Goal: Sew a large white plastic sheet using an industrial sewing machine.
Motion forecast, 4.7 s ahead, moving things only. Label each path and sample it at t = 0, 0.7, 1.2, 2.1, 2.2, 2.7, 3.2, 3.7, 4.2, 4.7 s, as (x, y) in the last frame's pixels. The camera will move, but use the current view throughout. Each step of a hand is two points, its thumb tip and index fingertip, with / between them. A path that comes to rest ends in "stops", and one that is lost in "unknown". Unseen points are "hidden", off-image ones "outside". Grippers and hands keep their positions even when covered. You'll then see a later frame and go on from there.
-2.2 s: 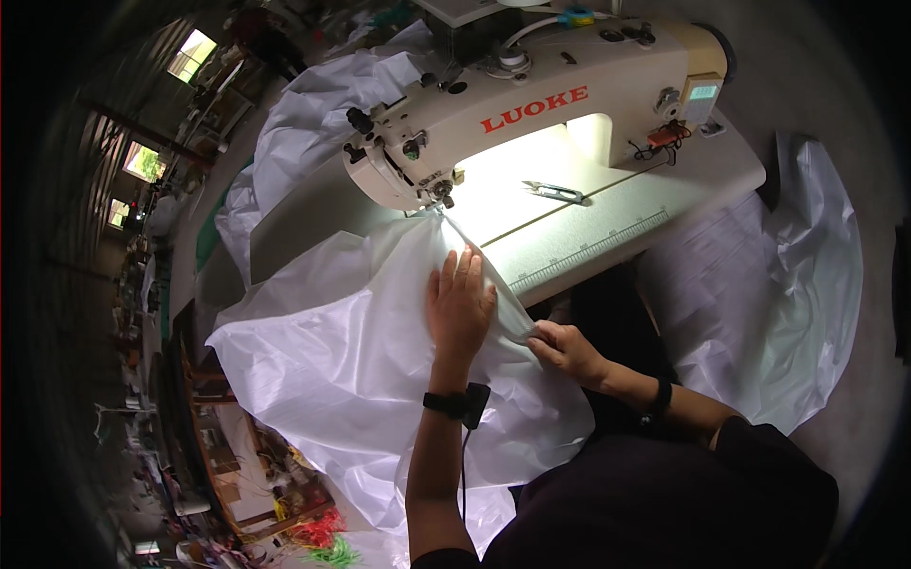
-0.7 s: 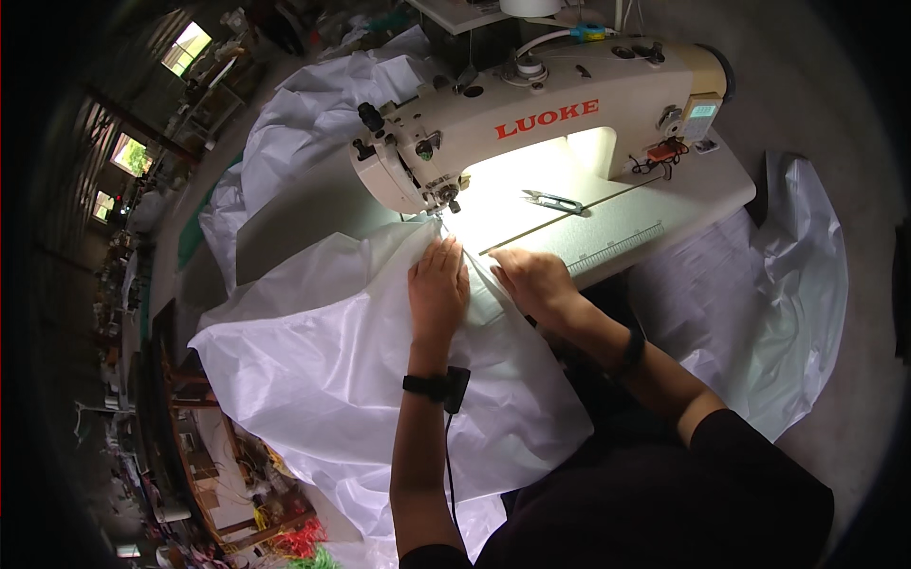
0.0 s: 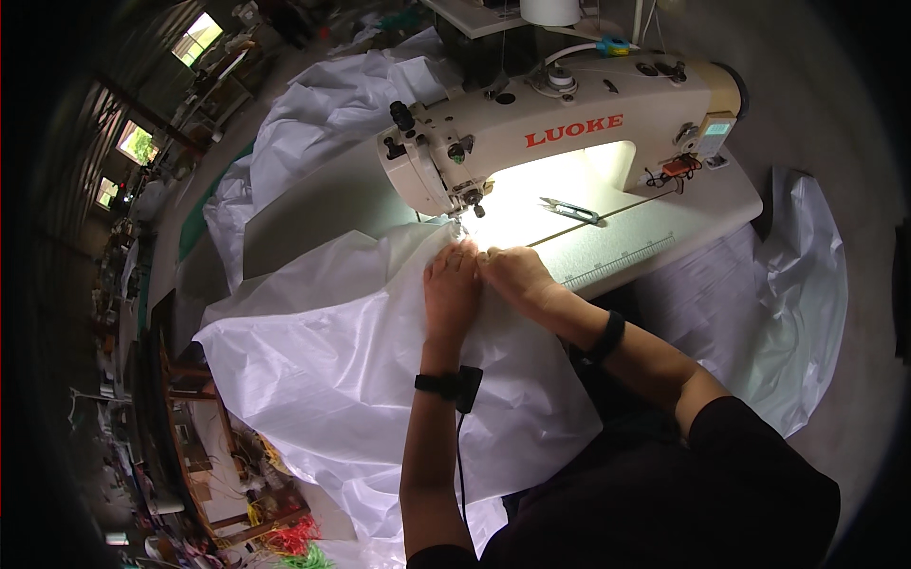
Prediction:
large white plastic sheet: (382, 356) (378, 350) (361, 343) (383, 343) (394, 351) (392, 380) (402, 397) (400, 386) (423, 418) (399, 392)
left hand: (472, 269)/(470, 247) (464, 271)/(468, 252) (450, 260)/(455, 243) (459, 325)/(469, 297) (529, 407)/(528, 372) (458, 464)/(454, 457) (507, 494)/(506, 485) (451, 494)/(449, 489) (540, 498)/(546, 487) (557, 481)/(559, 485)
right hand: (489, 267)/(489, 264) (489, 285)/(484, 267) (473, 280)/(465, 256) (492, 278)/(486, 259) (520, 295)/(513, 277) (530, 409)/(529, 390) (529, 502)/(526, 496) (527, 394)/(519, 375) (576, 538)/(586, 520) (526, 379)/(485, 386)

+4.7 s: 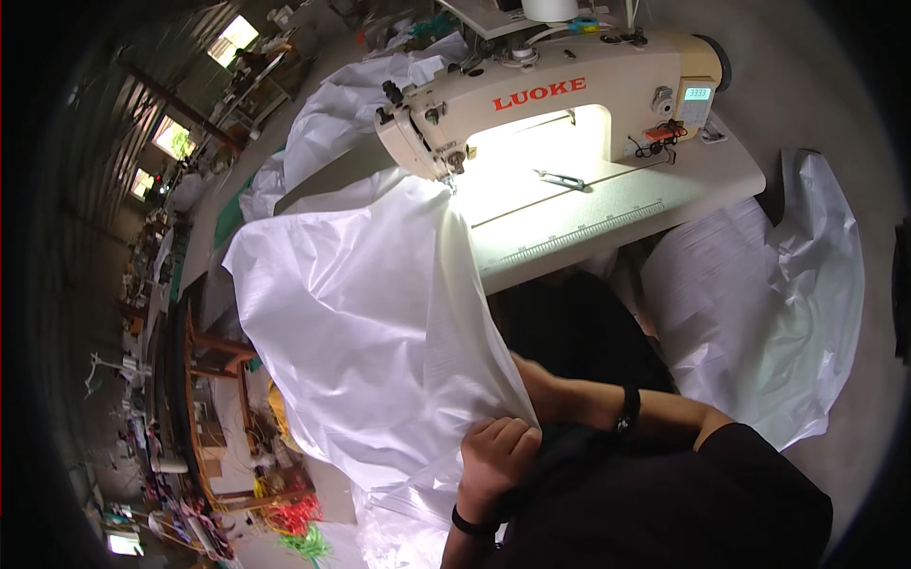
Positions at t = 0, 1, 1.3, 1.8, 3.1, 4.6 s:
large white plastic sheet: (377, 327) (359, 285) (354, 281) (379, 311) (359, 291) (368, 331)
left hand: (527, 440)/(527, 442) (476, 329)/(476, 334) (471, 271)/(474, 258) (396, 429)/(363, 433) (294, 319)/(305, 315) (459, 425)/(387, 361)
right hand: (502, 330)/(466, 339) (477, 272)/(471, 248) (468, 235)/(470, 222) (495, 363)/(484, 350) (416, 330)/(410, 311) (457, 380)/(455, 358)

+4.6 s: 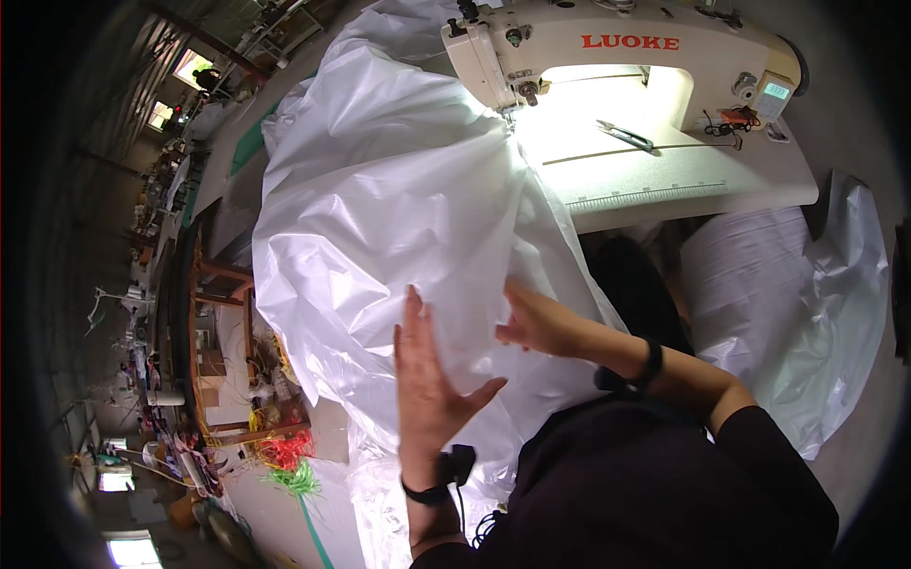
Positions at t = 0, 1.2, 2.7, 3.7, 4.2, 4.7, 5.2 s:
large white plastic sheet: (406, 263) (452, 272) (444, 260) (419, 237) (401, 229) (423, 240) (432, 237)
left hand: (495, 381)/(429, 300) (547, 388)/(538, 368) (557, 378)/(553, 374) (575, 373)/(578, 378) (555, 315)/(559, 311) (483, 363)/(465, 355) (549, 350)/(551, 323)
right hand: (496, 330)/(495, 306) (571, 453)/(575, 443) (620, 389)/(627, 377) (541, 213)/(545, 181) (537, 204)/(527, 173) (585, 291)/(573, 253) (598, 261)/(587, 258)

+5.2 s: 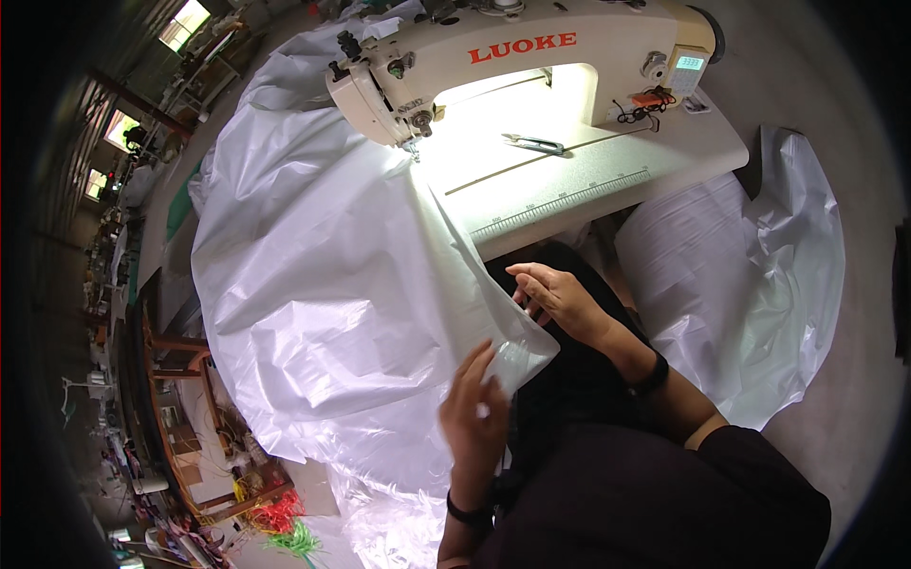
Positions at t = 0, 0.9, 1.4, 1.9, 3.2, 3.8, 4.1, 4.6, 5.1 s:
large white plastic sheet: (349, 292) (353, 289) (333, 270) (319, 254) (313, 246) (310, 230) (310, 229) (310, 236) (308, 274)
left hand: (488, 380)/(484, 354) (444, 384)/(422, 383) (352, 412)/(340, 400) (280, 309)/(256, 301) (271, 273)/(269, 270) (266, 253)/(265, 248) (269, 248)/(268, 244) (286, 258)/(270, 248) (459, 394)/(444, 386)
right hand: (522, 279)/(511, 277) (526, 310)/(505, 272) (492, 328)/(475, 289) (446, 233)/(440, 204) (440, 217)/(438, 212) (432, 204)/(429, 199) (430, 198)/(427, 193) (428, 196)/(425, 184) (460, 278)/(457, 275)

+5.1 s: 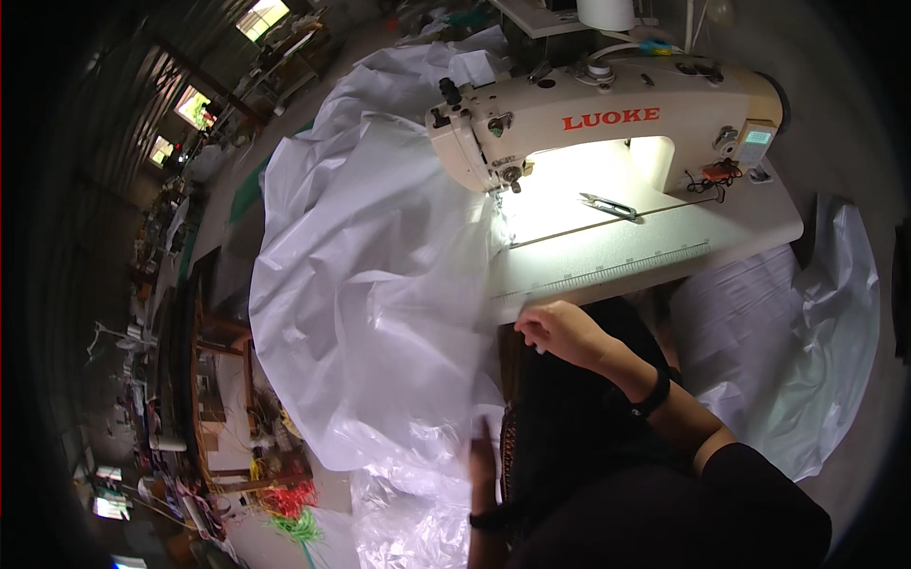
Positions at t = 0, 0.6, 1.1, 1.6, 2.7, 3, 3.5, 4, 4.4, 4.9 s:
large white plastic sheet: (382, 292) (356, 328) (361, 312) (366, 331) (396, 325) (400, 321) (406, 317) (389, 326) (387, 310) (396, 292)
left hand: (505, 426)/(492, 416) (487, 381)/(478, 360) (356, 492)/(347, 472) (292, 433)/(294, 418) (491, 525)/(491, 531) (455, 481)/(443, 446) (520, 411)/(495, 381) (539, 415)/(549, 403) (247, 292)/(245, 274) (201, 304)/(220, 283)
right hand: (529, 323)/(526, 320) (425, 297)/(422, 292) (507, 322)/(498, 333) (558, 484)/(563, 471) (545, 403)/(531, 396) (534, 401)/(529, 409) (569, 399)/(562, 408) (566, 372)/(561, 372) (560, 366)/(559, 369) (557, 368)/(557, 366)

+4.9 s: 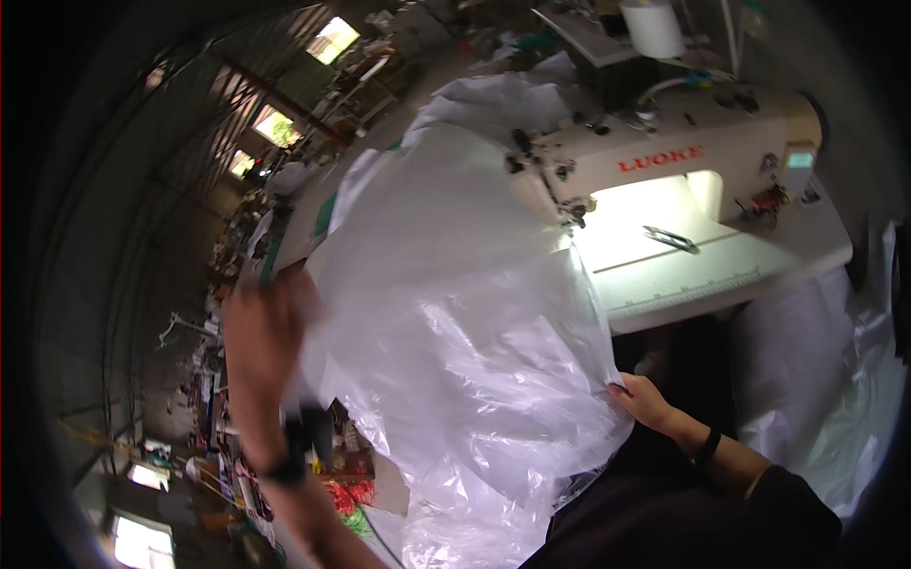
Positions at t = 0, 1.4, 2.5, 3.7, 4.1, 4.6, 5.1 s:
large white plastic sheet: (470, 313) (454, 355) (450, 349) (449, 347) (445, 346) (459, 352) (459, 349)
left hand: (306, 314)/(324, 299) (578, 305)/(578, 277) (576, 276)/(579, 264) (563, 266)/(570, 254) (554, 263)/(564, 250) (533, 431)/(526, 423) (530, 440)/(533, 431)
right hand: (611, 387)/(612, 386) (640, 391)/(626, 413) (592, 290)/(605, 288) (582, 286)/(579, 269) (572, 274)/(577, 267) (623, 352)/(632, 343) (610, 421)/(606, 406)

